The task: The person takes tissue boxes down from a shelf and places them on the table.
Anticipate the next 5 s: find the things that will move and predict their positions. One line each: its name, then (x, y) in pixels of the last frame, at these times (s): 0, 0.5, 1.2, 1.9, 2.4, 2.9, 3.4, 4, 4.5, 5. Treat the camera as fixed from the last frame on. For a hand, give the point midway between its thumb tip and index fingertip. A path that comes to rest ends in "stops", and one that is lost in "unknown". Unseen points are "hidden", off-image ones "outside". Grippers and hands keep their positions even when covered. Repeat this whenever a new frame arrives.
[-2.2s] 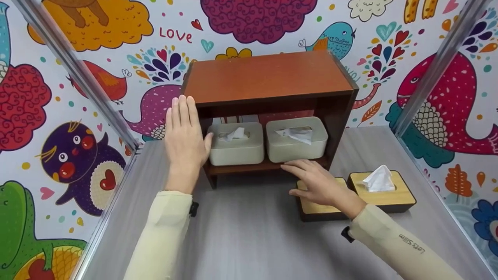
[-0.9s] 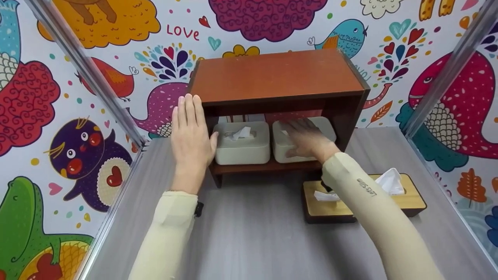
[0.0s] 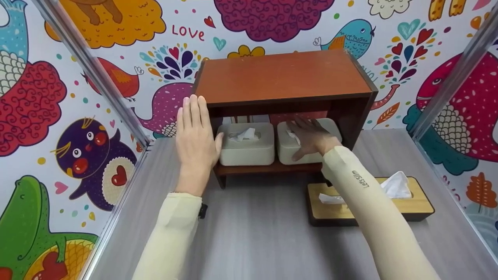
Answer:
white tissue box: (309, 140) (309, 140) (311, 145) (312, 149) (315, 155) (314, 162) (309, 173) (295, 185) (281, 192) (274, 197)
right hand: (289, 144) (291, 144) (290, 149) (290, 153) (293, 159) (292, 165) (285, 177) (273, 189) (260, 195) (254, 201)

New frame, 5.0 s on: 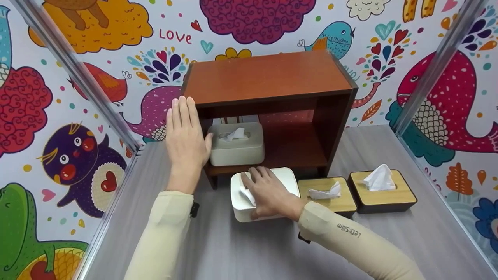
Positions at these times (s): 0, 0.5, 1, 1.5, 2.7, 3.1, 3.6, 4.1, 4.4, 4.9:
right hand: (245, 198) (246, 202) (247, 205) (248, 207) (248, 209) (257, 196) (280, 180) (314, 175) (337, 164) (356, 134)

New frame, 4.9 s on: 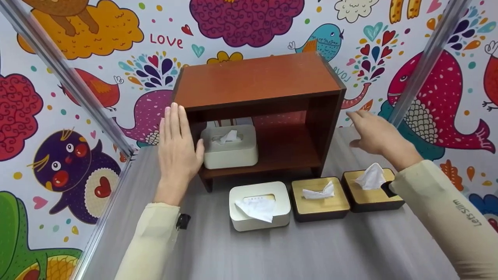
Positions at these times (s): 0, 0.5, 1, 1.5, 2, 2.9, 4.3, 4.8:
white tissue box: (230, 145) (230, 145) (230, 145) (230, 145) (229, 143) (229, 147) (232, 157) (235, 164)
left hand: (192, 127) (214, 154) (230, 150) (237, 144) (239, 144) (241, 148) (246, 158) (249, 167)
right hand: (347, 134) (347, 109) (331, 95) (327, 97) (326, 97) unknown

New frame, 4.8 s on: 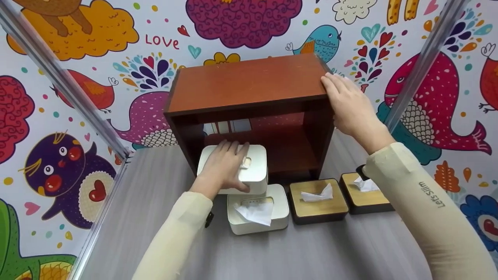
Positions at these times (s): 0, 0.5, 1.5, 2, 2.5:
white tissue box: (233, 168) (222, 177) (198, 196) (184, 203) (186, 210)

